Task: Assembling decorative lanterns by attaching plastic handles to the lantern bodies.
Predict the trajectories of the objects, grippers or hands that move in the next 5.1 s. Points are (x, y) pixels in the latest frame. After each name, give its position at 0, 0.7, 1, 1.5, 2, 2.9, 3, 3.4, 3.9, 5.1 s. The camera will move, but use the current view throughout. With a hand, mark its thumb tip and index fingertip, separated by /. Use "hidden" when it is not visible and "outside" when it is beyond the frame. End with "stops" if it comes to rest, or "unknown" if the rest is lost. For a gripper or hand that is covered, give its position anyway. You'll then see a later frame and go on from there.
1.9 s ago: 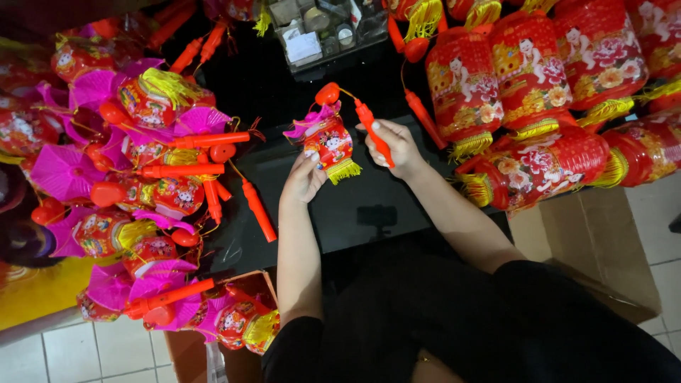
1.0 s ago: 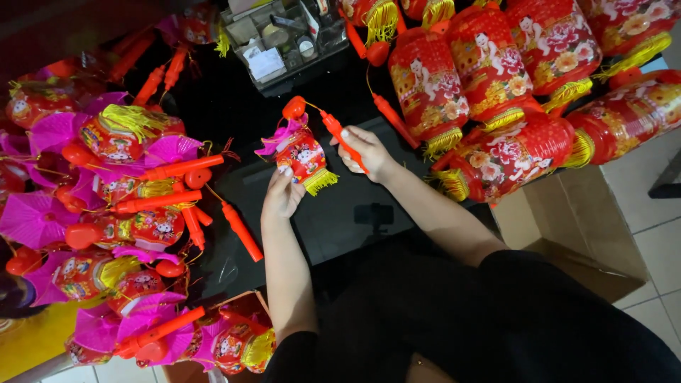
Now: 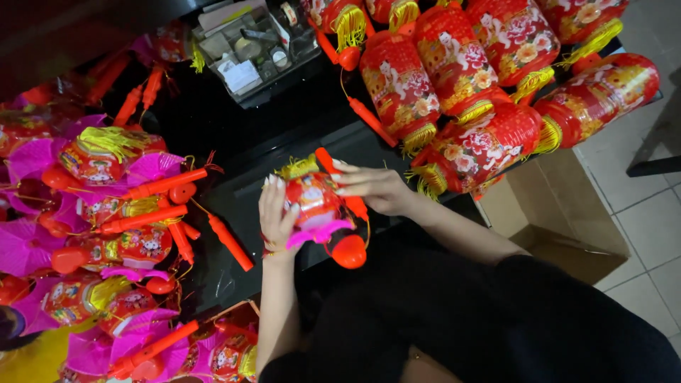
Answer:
small red lantern with pink roof: (312, 202) (313, 213) (318, 199) (301, 193) (308, 183) (306, 179) (307, 178) (304, 185) (302, 176) (305, 177)
red plastic lantern handle: (342, 183) (354, 202) (354, 188) (351, 179) (348, 179) (345, 174) (344, 173) (343, 177) (348, 174) (352, 171)
left hand: (322, 241)/(300, 204) (321, 235)/(300, 200) (294, 199)/(321, 191) (279, 197)/(315, 187) (306, 198)/(304, 186) (299, 194)/(307, 178) (301, 194)/(307, 175) (303, 193)/(300, 167) (285, 191)/(291, 172) (293, 192)/(297, 176)
right hand: (355, 196)/(338, 192) (354, 206)/(345, 196) (353, 170)/(344, 175) (352, 161)/(332, 171) (327, 171)/(323, 165) (327, 180)/(315, 166) (324, 179)/(308, 156) (321, 200)/(314, 157) (332, 183)/(319, 157) (340, 176)/(325, 160)

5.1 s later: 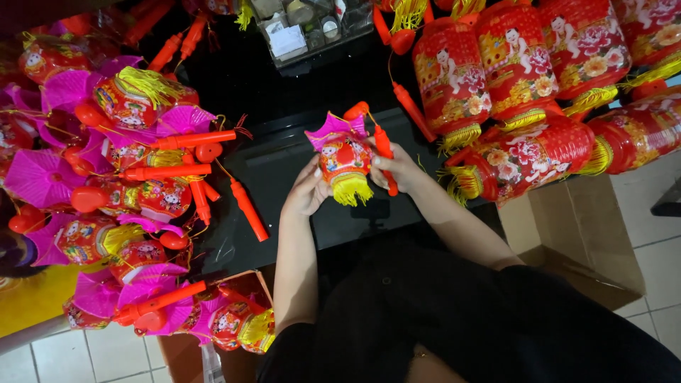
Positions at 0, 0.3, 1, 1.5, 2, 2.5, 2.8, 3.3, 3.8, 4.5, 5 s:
small red lantern with pink roof: (344, 156) (344, 154) (343, 149) (351, 184) (349, 186) (311, 183) (283, 173) stops
red plastic lantern handle: (385, 159) (383, 157) (387, 155) (399, 180) (396, 195) (388, 150) (381, 151) (370, 157) (367, 158) (355, 149) (358, 149)
left hand: (322, 170)/(329, 155) (316, 160)/(343, 165) (321, 168)/(329, 149) (353, 203)/(337, 162) (356, 210)/(336, 179) (309, 176)/(295, 175) (340, 187)/(334, 181) (359, 147)/(363, 129) (358, 156)/(359, 139) (336, 145)/(339, 132) (336, 147)/(339, 133)
right hand: (373, 162)/(359, 143) (371, 154)/(365, 159) (373, 155)/(365, 145) (374, 189)/(373, 165) (372, 198)/(366, 180) (389, 145)/(374, 134) (385, 136)/(376, 156) (372, 153)/(376, 160) (368, 153)/(375, 164) (377, 157)/(373, 164) (387, 153)/(383, 160)

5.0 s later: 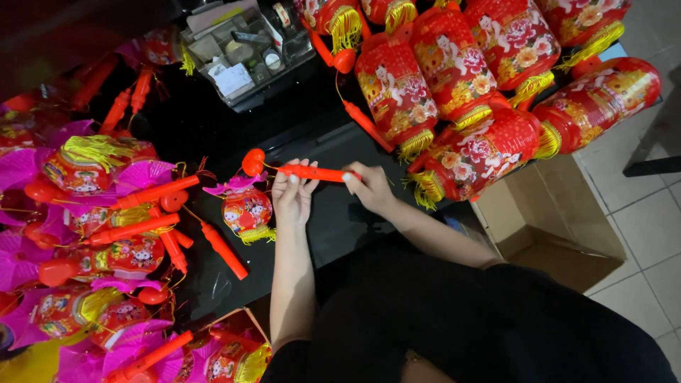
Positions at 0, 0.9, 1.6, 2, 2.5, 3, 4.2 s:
red plastic lantern handle: (317, 173) (315, 173) (317, 173) (317, 182) (283, 223) (308, 208) (321, 151)
left hand: (295, 175)/(297, 160) (290, 173)/(294, 160) (290, 172)/(292, 159) (276, 167)/(284, 157) (273, 165)/(286, 155) (276, 165)/(284, 159) (287, 166)/(291, 157)
right hand: (344, 173)/(342, 181) (340, 174)/(346, 189) (337, 177)/(340, 180) (329, 191)/(329, 181) (278, 226)/(273, 218) (294, 221)/(294, 203) (310, 148)/(308, 143)

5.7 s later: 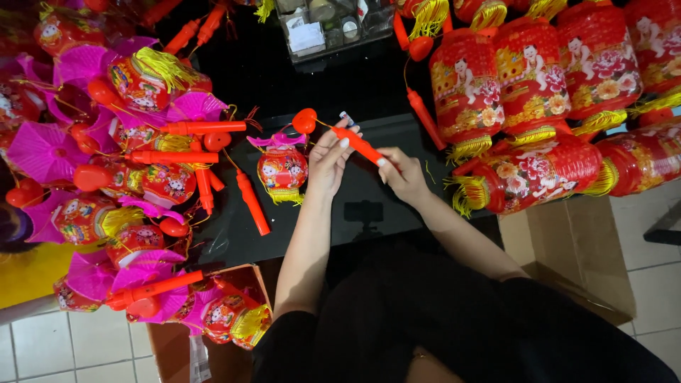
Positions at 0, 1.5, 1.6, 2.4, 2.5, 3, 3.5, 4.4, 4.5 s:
small red lantern with pink roof: (283, 168) (283, 168) (283, 168) (283, 168) (283, 168) (283, 168) (300, 164) (304, 109) (304, 110)
red plastic lantern handle: (361, 146) (361, 144) (365, 148) (364, 144) (366, 145) (368, 152) (376, 162) (428, 189) (428, 189)
left hand: (348, 141)/(345, 121) (350, 136)/(347, 123) (350, 136)/(346, 127) (357, 141)/(353, 124) (358, 142)/(354, 124) (354, 149)/(352, 129) (358, 153)/(356, 128) (252, 129)/(327, 92) (264, 127)/(327, 98)
right hand: (382, 160)/(375, 153) (382, 152)/(378, 143) (372, 160)/(377, 149) (381, 150)/(377, 153) (383, 149)/(378, 149) (364, 175)/(373, 147) (380, 161)/(370, 164) (430, 190)/(420, 188) (429, 189)/(419, 185)

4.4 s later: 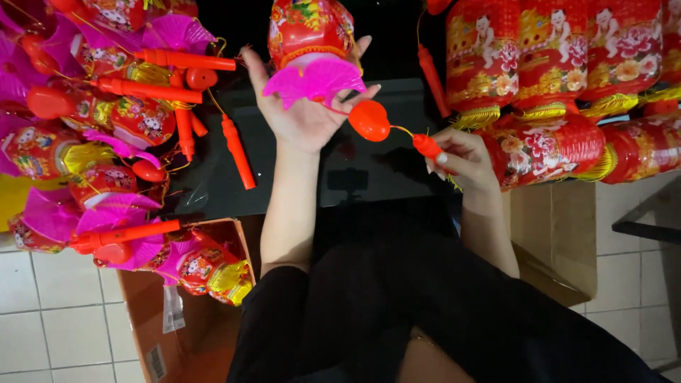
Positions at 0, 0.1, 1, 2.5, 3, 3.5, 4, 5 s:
small red lantern with pink roof: (311, 43) (311, 44) (340, 58) (366, 108) (355, 159) (231, 193) (159, 268) (191, 300)
red plastic lantern handle: (434, 152) (434, 152) (419, 107) (424, 141) (413, 160) (272, 191) (163, 286) hidden
left hand: (250, 58)/(339, 26) (264, 57)/(337, 35) (370, 95)/(303, 36) (324, 104)/(347, 125) (361, 203)/(318, 111) (243, 217)/(208, 197) (126, 306)/(143, 299) (129, 294)/(92, 324)
right hand: (436, 153)/(426, 151) (436, 152)/(426, 148) (413, 135)/(418, 97) (397, 114)/(401, 96) (385, 148)/(370, 116) (259, 212)/(234, 139) (185, 301)/(130, 271) unknown

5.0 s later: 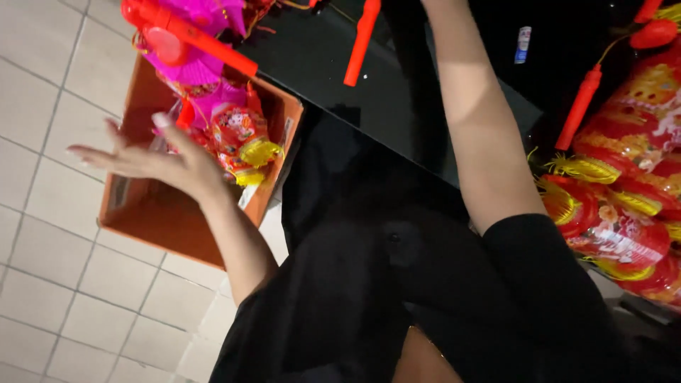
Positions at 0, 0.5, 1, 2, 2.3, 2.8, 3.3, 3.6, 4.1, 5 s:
small red lantern with pink roof: hidden hidden (636, 18) (650, 121) (633, 130) (564, 172) (548, 156) (519, 84) (510, 85) (525, 86)
left hand: (157, 116)/(103, 122) (400, 91)/(373, 53) (445, 152)/(409, 61) (588, 62)/(568, 72) (619, 119)/(614, 91) (592, 67)/(581, 71) (503, 197)/(568, 124) (489, 99)/(514, 57) (487, 101)/(514, 68) (500, 143)/(534, 72)

